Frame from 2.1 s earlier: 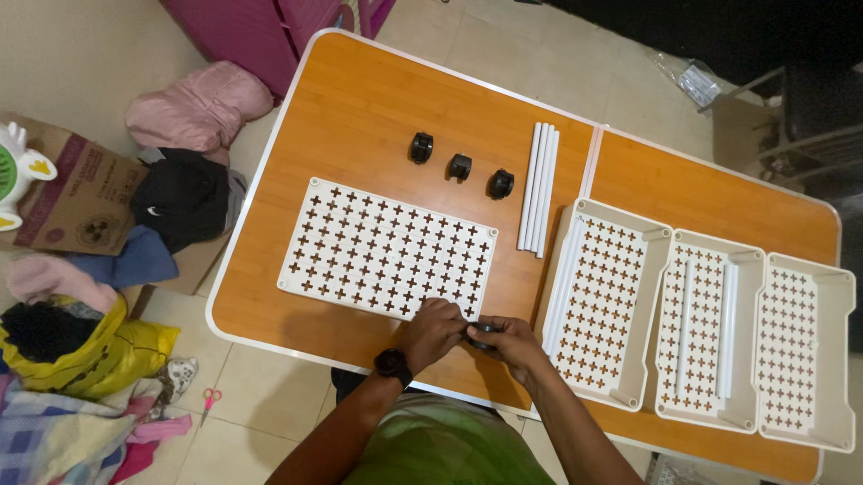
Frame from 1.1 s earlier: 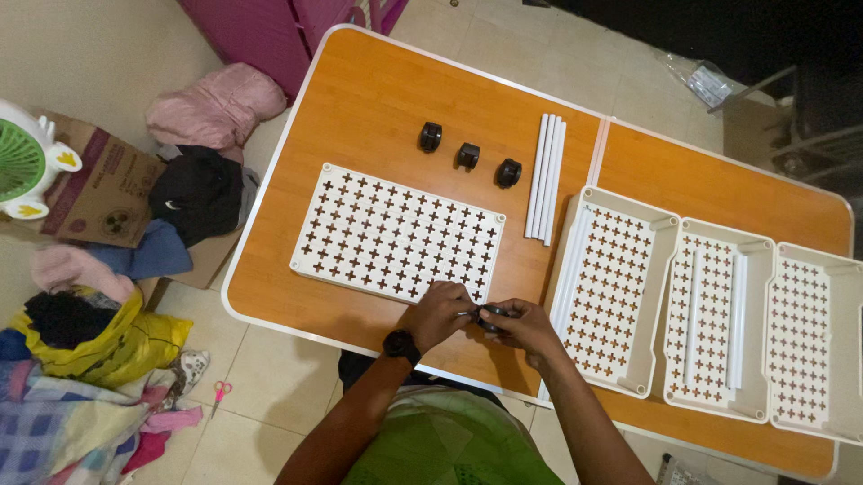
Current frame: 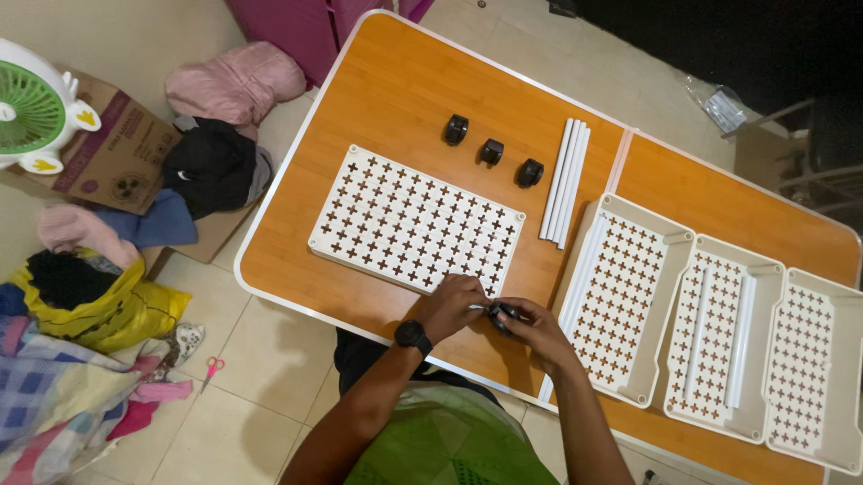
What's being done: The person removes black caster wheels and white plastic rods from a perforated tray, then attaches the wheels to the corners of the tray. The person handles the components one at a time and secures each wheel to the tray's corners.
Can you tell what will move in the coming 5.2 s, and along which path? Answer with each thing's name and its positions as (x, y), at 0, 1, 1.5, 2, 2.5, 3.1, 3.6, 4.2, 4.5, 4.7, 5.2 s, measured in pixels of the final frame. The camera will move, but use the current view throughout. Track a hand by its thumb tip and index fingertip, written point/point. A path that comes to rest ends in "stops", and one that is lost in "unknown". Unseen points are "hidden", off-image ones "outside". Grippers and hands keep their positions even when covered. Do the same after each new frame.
white perforated plastic tray: (418, 226) (422, 228) (423, 238) (412, 237) (409, 250) (442, 259) (452, 245) (457, 239) stops
black caster wheel: (504, 317) (501, 317) (505, 322) (490, 327) (401, 369) (357, 348) (348, 313) stops
black caster wheel: (529, 172) (529, 172) (529, 172) (529, 172) (529, 172) (529, 172) (529, 172) (529, 172) (527, 181) (529, 181) (550, 213)
left hand: (484, 312)/(486, 306) (483, 317)/(486, 310) (465, 321)/(464, 307) (423, 314)/(398, 289) (380, 317)/(365, 282) (373, 288)/(378, 252) (376, 260)/(384, 232) (373, 259)/(372, 228) (387, 317)/(392, 277) (403, 330)/(406, 295) (449, 330)/(454, 295)
right hand: (501, 318)/(498, 305) (497, 309)/(491, 302) (540, 242)/(545, 229) (512, 233)/(514, 220) (487, 310)/(493, 298) (459, 354)/(475, 353) (447, 348)/(461, 344) (540, 221)/(550, 205) (528, 196)/(536, 163) (533, 186)/(537, 169) (562, 218)/(565, 195)

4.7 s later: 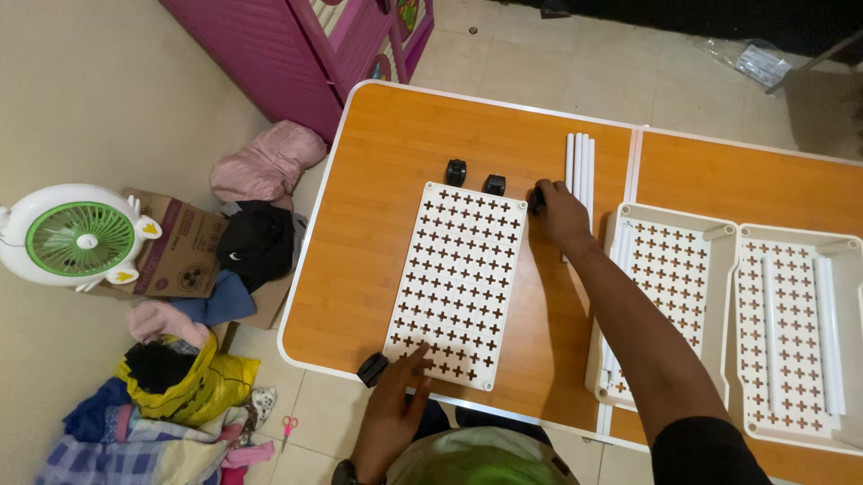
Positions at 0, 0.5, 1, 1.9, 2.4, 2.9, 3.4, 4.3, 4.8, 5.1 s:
black caster wheel: (535, 199) (563, 230) (538, 320) (506, 386) (499, 389) (492, 387) (496, 384) stops
left hand: (428, 382)/(425, 345) (471, 375)/(470, 338) (488, 351)/(494, 321) (481, 391)/(484, 372) (477, 392)/(484, 375) (468, 394)/(480, 378) (471, 394)/(475, 384) stops
right hand: (538, 206)/(538, 188) (572, 234)/(570, 210) (546, 327)/(528, 306) (506, 413)/(501, 373) (495, 416)/(487, 371) (490, 385)/(489, 359) (483, 389)/(482, 377) stops

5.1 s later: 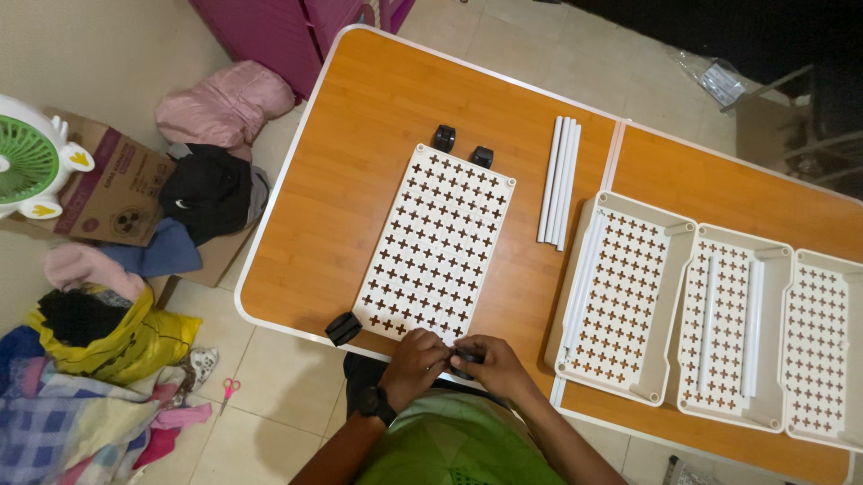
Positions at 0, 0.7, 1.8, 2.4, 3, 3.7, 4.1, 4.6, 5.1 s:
white perforated plastic tray: (434, 248) (435, 252) (430, 252) (429, 254) (435, 260) (432, 261) (419, 262) (410, 248) (402, 244)
black caster wheel: (344, 329) (344, 329) (344, 329) (344, 329) (344, 329) (314, 284) (296, 236) (323, 162) (323, 152)
black caster wheel: (467, 356) (468, 362) (466, 358) (461, 364) (468, 362) (405, 372) (342, 355) (293, 283) (285, 268)
left hand: (446, 364)/(447, 357) (450, 367)/(447, 359) (443, 365)/(450, 348) (446, 370)/(445, 358) (400, 376)/(387, 353) (373, 341)/(350, 315) (324, 302)/(321, 282) (320, 235)/(319, 218) (355, 240)/(353, 217)
right hand: (454, 361)/(453, 348) (454, 362)/(453, 347) (452, 364)/(447, 349) (466, 331)/(455, 327) (511, 196)/(523, 171) (522, 233)/(532, 227) (513, 272)/(522, 271) (482, 311)/(494, 319) (487, 287)/(494, 295)

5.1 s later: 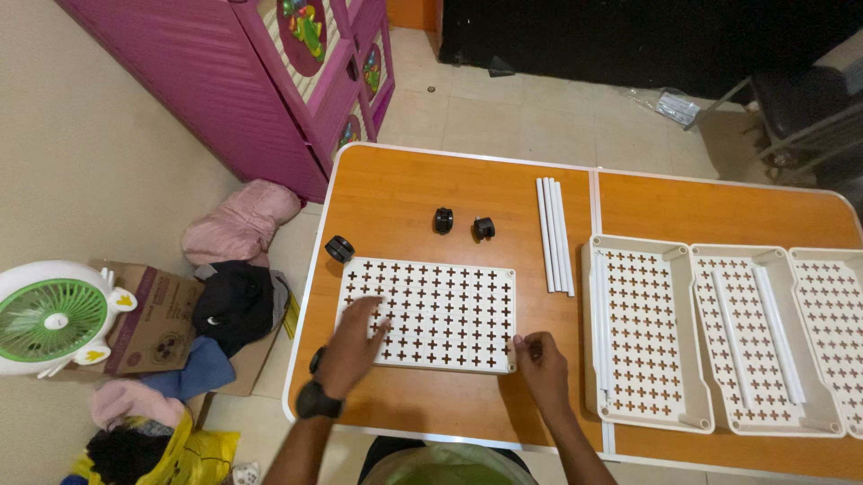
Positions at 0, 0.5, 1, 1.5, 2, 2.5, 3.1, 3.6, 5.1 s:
black caster wheel: (483, 229) (486, 226) (488, 222) (522, 306) (555, 366) (559, 358) (551, 366) (543, 369) (535, 365)
left hand: (385, 323)/(379, 302) (458, 373)/(456, 346) (459, 372)/(456, 347) (496, 351)/(487, 315) (536, 369)/(535, 353) (517, 368)/(520, 352) (523, 383)/(524, 365) (520, 378)/(523, 364) (515, 377)/(515, 371)
right hand: (517, 339)/(526, 345) (489, 242)/(502, 222) (478, 228)/(488, 208) (536, 297)/(520, 295) (562, 343)/(535, 343) (547, 373)/(542, 346) (547, 378)/(537, 354) (536, 381)/(529, 355) (525, 362)/(524, 335)

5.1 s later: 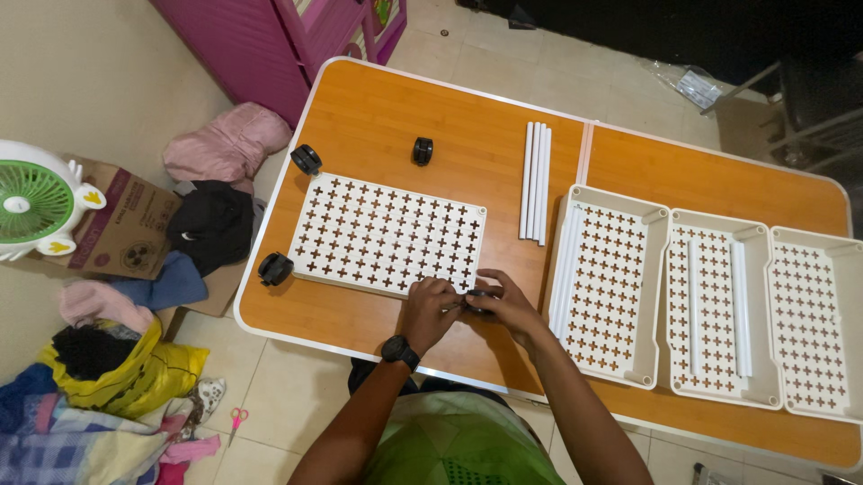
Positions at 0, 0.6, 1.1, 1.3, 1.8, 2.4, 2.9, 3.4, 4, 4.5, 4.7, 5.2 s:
white perforated plastic tray: (388, 238) (386, 237) (386, 236) (385, 236) (383, 236) (382, 236) (383, 235) (385, 239) (386, 238) (385, 247) (381, 249) (404, 254)
black caster wheel: (306, 159) (306, 159) (306, 159) (306, 159) (306, 159) (306, 159) (306, 159) (306, 159) (306, 159) (312, 153) (330, 142) (411, 138)
black caster wheel: (275, 268) (275, 268) (275, 268) (275, 268) (275, 268) (275, 268) (275, 268) (275, 268) (275, 268) (266, 254) (261, 231) (310, 179)
black caster wheel: (479, 300) (477, 301) (476, 299) (476, 299) (476, 301) (473, 302) (472, 300) (474, 303) (475, 299) (463, 318) (436, 337) (388, 364)
left hand: (459, 311)/(460, 305) (457, 311)/(457, 306) (457, 309)/(456, 305) (457, 308)/(456, 304) (459, 307)/(458, 303) (459, 306)/(455, 303) (457, 308)/(454, 303) (457, 310)/(454, 300) (417, 328)/(399, 309) (414, 322)/(375, 295) (390, 318)/(361, 295) (374, 326)/(361, 297)
right hand: (471, 298)/(478, 276) (467, 297)/(474, 284) (467, 296)/(472, 283) (467, 296)/(467, 287) (465, 297)/(472, 284) (465, 300)/(465, 285) (463, 299)/(462, 284) (463, 296)/(471, 281) (481, 211)/(487, 185) (479, 233)/(480, 224) (474, 256)/(476, 248) (476, 315)/(484, 313)

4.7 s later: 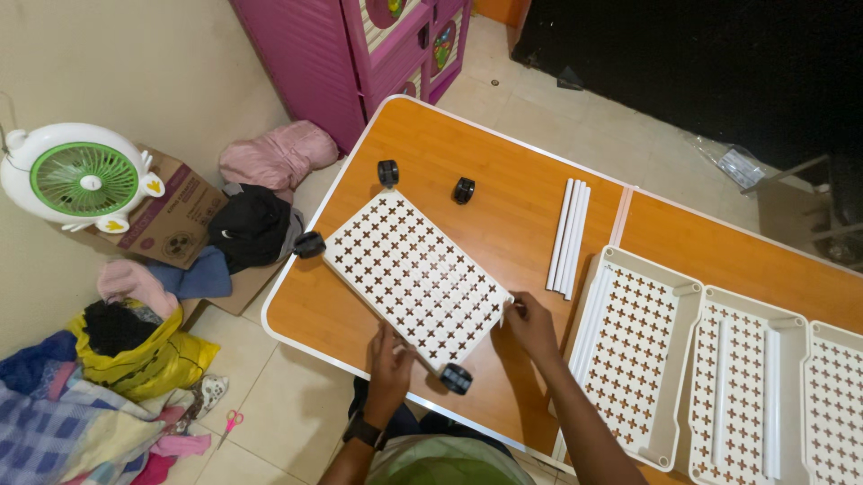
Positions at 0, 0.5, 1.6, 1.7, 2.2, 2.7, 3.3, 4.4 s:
white perforated plastic tray: (417, 280) (439, 289) (464, 287) (464, 287) (464, 287) (464, 287) (464, 287) (469, 279)
black caster wheel: (388, 172) (467, 182) (547, 207) stops
black caster wheel: (309, 245) (364, 204) (446, 175) stops
black caster wheel: (456, 379) (405, 398) (391, 353) stops
black caster wheel: (464, 190) (464, 190) (464, 190) (464, 190) (467, 184) (481, 170) (502, 238) (524, 374)
left hand: (413, 350)/(388, 321) (397, 357)/(389, 325) (394, 307)/(398, 280) (393, 306)/(396, 279) (378, 320)/(376, 290) (366, 326)/(363, 298) (442, 304)/(442, 270) (487, 381)/(496, 356)
right hand: (506, 303)/(508, 296) (500, 363)/(507, 363) (504, 334)/(511, 335) (508, 295)/(517, 291) (468, 178)/(487, 174) (472, 169)/(486, 169) (522, 234)/(500, 221) (532, 369)/(516, 357)

